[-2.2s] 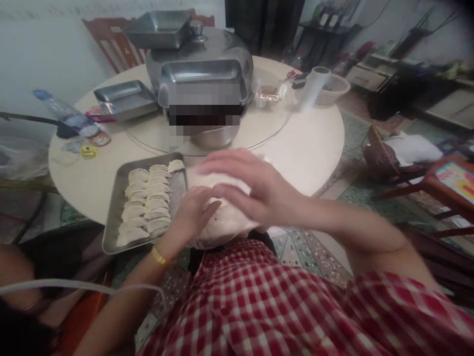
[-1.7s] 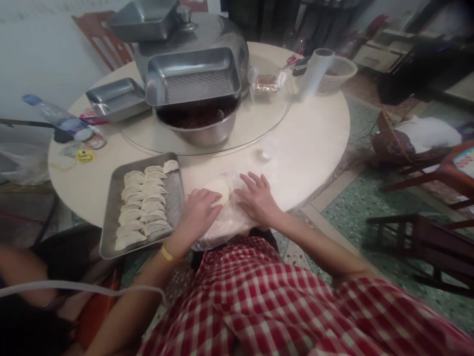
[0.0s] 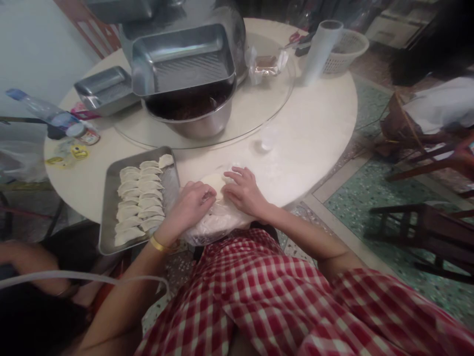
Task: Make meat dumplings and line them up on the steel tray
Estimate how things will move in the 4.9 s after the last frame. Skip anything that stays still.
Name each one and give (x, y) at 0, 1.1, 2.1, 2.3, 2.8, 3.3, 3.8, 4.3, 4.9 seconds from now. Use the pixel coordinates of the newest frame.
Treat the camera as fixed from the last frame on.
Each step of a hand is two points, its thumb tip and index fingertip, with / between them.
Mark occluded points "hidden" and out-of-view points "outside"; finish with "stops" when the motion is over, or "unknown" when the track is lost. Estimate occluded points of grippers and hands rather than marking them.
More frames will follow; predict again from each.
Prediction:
left hand: (213, 197)/(215, 199) (204, 200)/(205, 201) (208, 196)/(206, 200) (209, 197)/(206, 200) (207, 200)/(207, 202) (206, 191)/(205, 194) (206, 192)/(206, 195) (206, 210)/(215, 207) (178, 177)/(189, 170)
right hand: (226, 192)/(222, 193) (216, 200)/(215, 199) (220, 197)/(219, 196) (216, 201)/(216, 199) (212, 199)/(213, 199) (215, 195)/(214, 195) (209, 195)/(211, 196) (212, 171)/(210, 175) (198, 193)/(199, 194)

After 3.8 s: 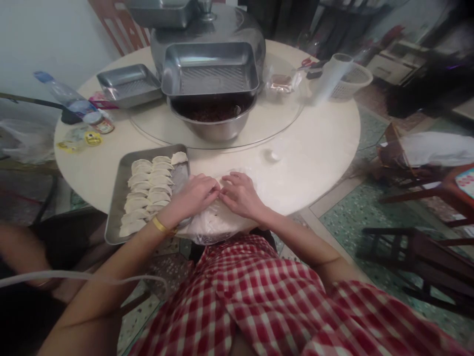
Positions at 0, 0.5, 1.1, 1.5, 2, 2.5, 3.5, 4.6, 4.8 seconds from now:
round dumpling wrapper: (220, 185) (223, 189) (215, 185) (208, 181) (203, 178) (204, 180) (198, 175) (201, 175) (203, 175)
long metal spoon: (237, 110) (237, 110) (237, 110) (237, 110) (233, 110) (229, 109) (227, 100) (203, 153) (201, 158)
left hand: (218, 192)/(216, 194) (216, 209)/(224, 207) (194, 174)/(209, 168) (176, 174)/(196, 163) (177, 168)/(197, 157) (179, 170)/(197, 157) (171, 165)/(191, 152) (187, 164)/(195, 154) (194, 164)/(194, 156)
right hand: (220, 195)/(221, 197) (225, 172)/(222, 176) (213, 191)/(213, 192) (233, 150)/(228, 141) (230, 101)/(231, 113) (227, 109)/(226, 113) (247, 84)/(246, 88) (227, 146)/(217, 149) (222, 155)/(209, 158)

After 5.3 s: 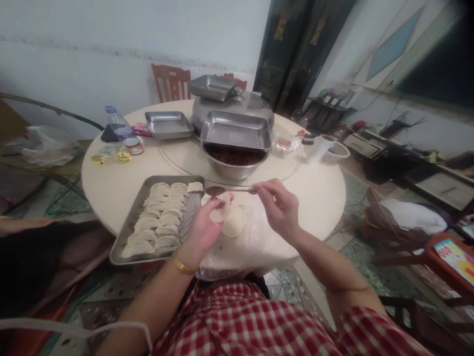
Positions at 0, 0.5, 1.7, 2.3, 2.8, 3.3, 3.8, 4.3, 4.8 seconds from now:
long metal spoon: (233, 190) (234, 201) (261, 158) (246, 160) (249, 157) (250, 157) (234, 197) (233, 194) (238, 187)
left hand: (221, 200)/(223, 195) (221, 199)/(221, 191) (204, 195)/(219, 189) (204, 196)/(217, 189) (203, 196)/(217, 189) (207, 193)/(221, 187) (213, 200)/(219, 188) (212, 200)/(216, 192) (207, 193)/(216, 186)
right hand: (258, 190)/(250, 189) (254, 202)/(247, 200) (283, 165)/(275, 161) (251, 159)/(248, 167) (261, 147)/(257, 151) (274, 151)/(270, 153) (261, 199)/(252, 198) (264, 204)/(255, 199) (269, 191)/(260, 189)

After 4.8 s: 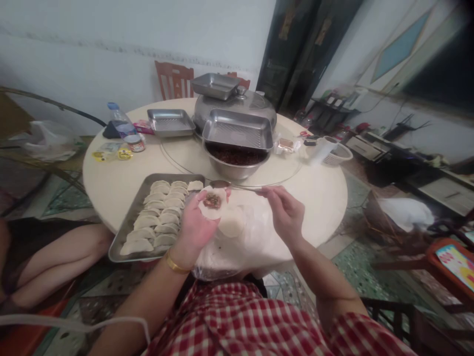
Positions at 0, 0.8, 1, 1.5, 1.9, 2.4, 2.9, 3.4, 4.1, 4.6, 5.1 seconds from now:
round dumpling wrapper: (212, 203) (215, 207) (221, 211) (228, 220) (229, 221) (229, 219) (232, 219) (229, 222) (221, 209) (221, 206) (220, 206)
left hand: (207, 192)/(216, 185) (205, 195)/(219, 190) (210, 198)/(224, 192) (221, 206)/(232, 201) (218, 204)/(232, 201) (215, 202)/(231, 200) (220, 201)/(236, 198) (217, 202)/(236, 197) (201, 194)/(223, 188) (198, 191)/(221, 185) (195, 189)/(219, 184)
right hand: (271, 192)/(262, 190) (251, 204)/(244, 197) (238, 233)/(233, 226) (236, 222)/(228, 222) (239, 226)/(230, 225) (294, 184)/(289, 179) (299, 183)/(292, 178) (252, 220)/(240, 195) (247, 244)/(236, 217) (232, 256)/(224, 235) (277, 203)/(279, 186)

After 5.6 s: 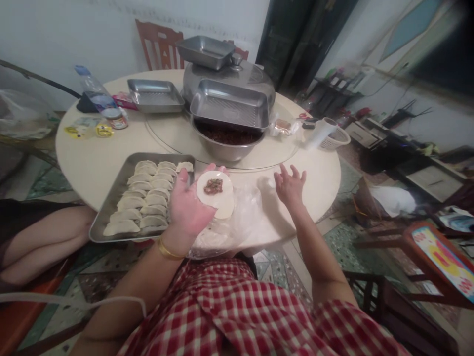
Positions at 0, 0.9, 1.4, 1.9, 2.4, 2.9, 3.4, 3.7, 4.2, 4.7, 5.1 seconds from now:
round dumpling wrapper: (215, 189) (212, 188) (209, 188) (216, 188) (220, 189) (215, 189) (210, 190) (217, 195) (224, 204) (232, 208) (241, 208)
left hand: (185, 171)/(212, 165) (189, 176)/(212, 170) (174, 173)/(202, 165) (183, 171)/(213, 166) (188, 171)/(218, 169) (183, 172)/(212, 166) (178, 172)/(209, 167) (190, 174)/(220, 173) (221, 192)/(228, 177) (233, 206)/(240, 187) (229, 202)/(243, 194)
right hand: (276, 174)/(279, 166) (198, 219)/(196, 187) (234, 223)/(228, 195) (282, 175)/(284, 167) (223, 233)/(211, 212) (223, 235)/(215, 210) (228, 235)/(220, 218) (234, 211)/(230, 203) (233, 219)/(229, 223) (233, 218)/(233, 216) (239, 207)/(242, 201)

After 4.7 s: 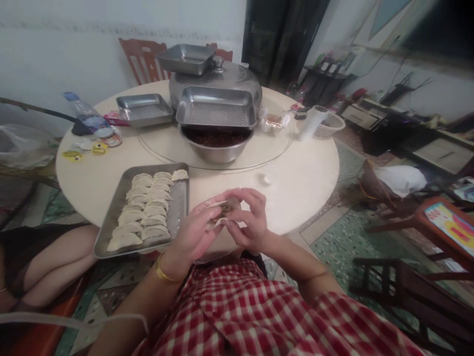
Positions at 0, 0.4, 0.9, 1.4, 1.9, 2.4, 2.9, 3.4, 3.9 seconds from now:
round dumpling wrapper: (224, 211) (232, 209) (219, 207) (221, 209) (215, 212) (212, 212) (210, 214) (212, 212) (208, 213)
left hand: (225, 208)/(231, 189) (219, 205)/(233, 195) (212, 200)/(217, 179) (213, 209)/(213, 206) (206, 211)/(209, 213) (206, 211)/(205, 209) (202, 212)/(209, 211) (205, 212)/(208, 211) (198, 215)/(201, 216)
right hand: (226, 220)/(225, 218) (229, 208)/(232, 202) (223, 210)/(215, 200) (230, 204)/(221, 204) (219, 207)/(212, 208) (209, 218)/(203, 214) (212, 208)/(211, 215) (210, 212)/(208, 207) (213, 208)/(209, 210)

